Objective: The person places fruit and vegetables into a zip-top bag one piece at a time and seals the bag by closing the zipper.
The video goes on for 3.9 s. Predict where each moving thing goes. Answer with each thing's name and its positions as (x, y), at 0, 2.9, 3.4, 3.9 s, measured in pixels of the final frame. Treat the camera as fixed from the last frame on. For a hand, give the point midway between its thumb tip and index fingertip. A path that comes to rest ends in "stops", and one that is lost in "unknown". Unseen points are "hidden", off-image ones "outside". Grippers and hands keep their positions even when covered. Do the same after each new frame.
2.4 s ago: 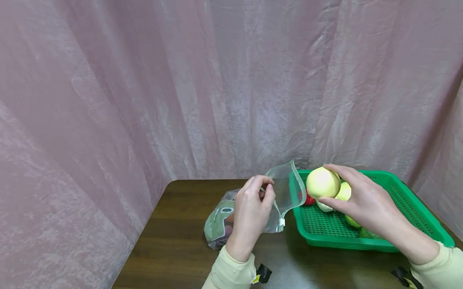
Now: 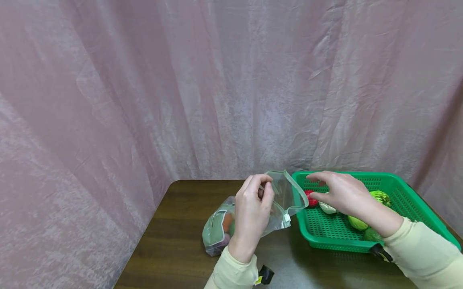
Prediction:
small white cabbage: (328, 206) hidden (327, 200) (325, 189)

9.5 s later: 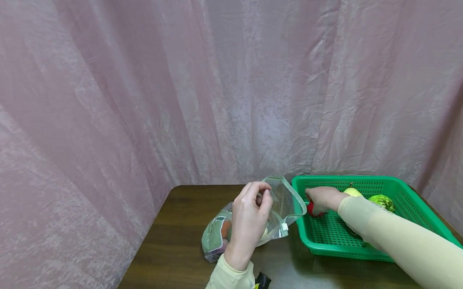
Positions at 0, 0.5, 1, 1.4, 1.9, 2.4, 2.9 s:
small red fruit: (313, 208) (317, 213) (315, 205) (315, 199) (311, 188) (296, 190) (286, 197)
right hand: (309, 206) (313, 211) (310, 205) (309, 200) (305, 188) (291, 189) (280, 195)

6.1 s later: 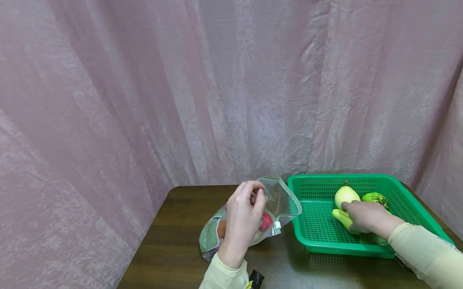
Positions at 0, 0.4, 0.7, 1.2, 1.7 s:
light green chayote: (346, 220) (345, 220) (342, 215) (335, 204) (325, 192)
right hand: (344, 219) (344, 220) (340, 216) (330, 206) (318, 192)

